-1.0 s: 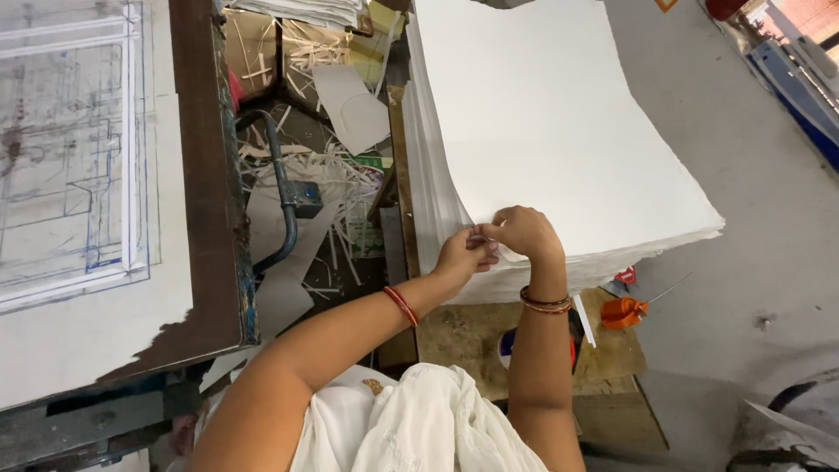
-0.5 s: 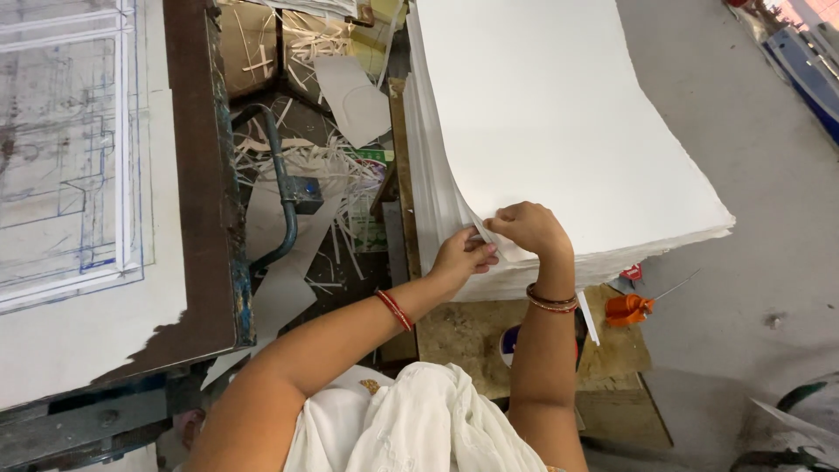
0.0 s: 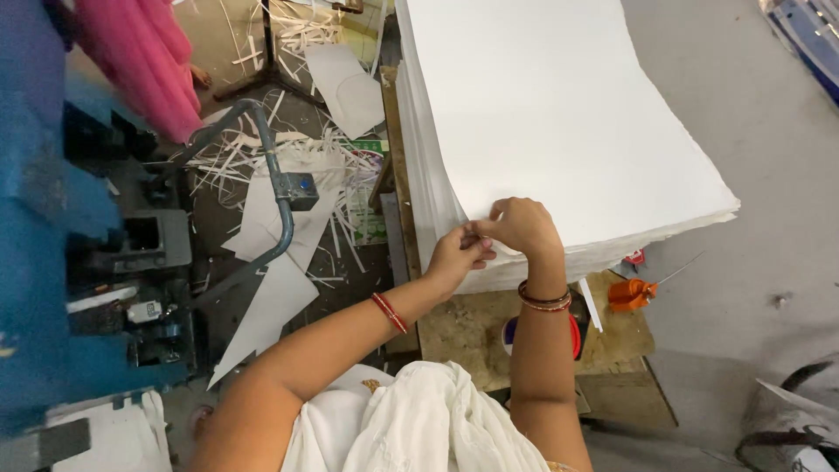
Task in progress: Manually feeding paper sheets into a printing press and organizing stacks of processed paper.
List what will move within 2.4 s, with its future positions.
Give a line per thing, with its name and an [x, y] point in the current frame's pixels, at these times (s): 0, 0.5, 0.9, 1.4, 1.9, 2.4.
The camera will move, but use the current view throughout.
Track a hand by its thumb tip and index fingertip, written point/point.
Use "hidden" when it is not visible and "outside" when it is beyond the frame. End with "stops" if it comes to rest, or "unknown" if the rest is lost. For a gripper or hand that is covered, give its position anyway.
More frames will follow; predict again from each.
large white paper sheet: [553, 111] [526, 127] [495, 147] [478, 145] [116, 53] [91, 162]
left hand: [487, 239]/[487, 232] [427, 227]/[436, 212] [352, 242]/[354, 225] [327, 77]/[326, 71] outside [38, 304]/[26, 306]
right hand: [473, 225]/[496, 225] [614, 241]/[618, 231] [590, 271]/[597, 259] [523, 270]/[538, 255] [307, 180]/[314, 168] [256, 213]/[270, 181]

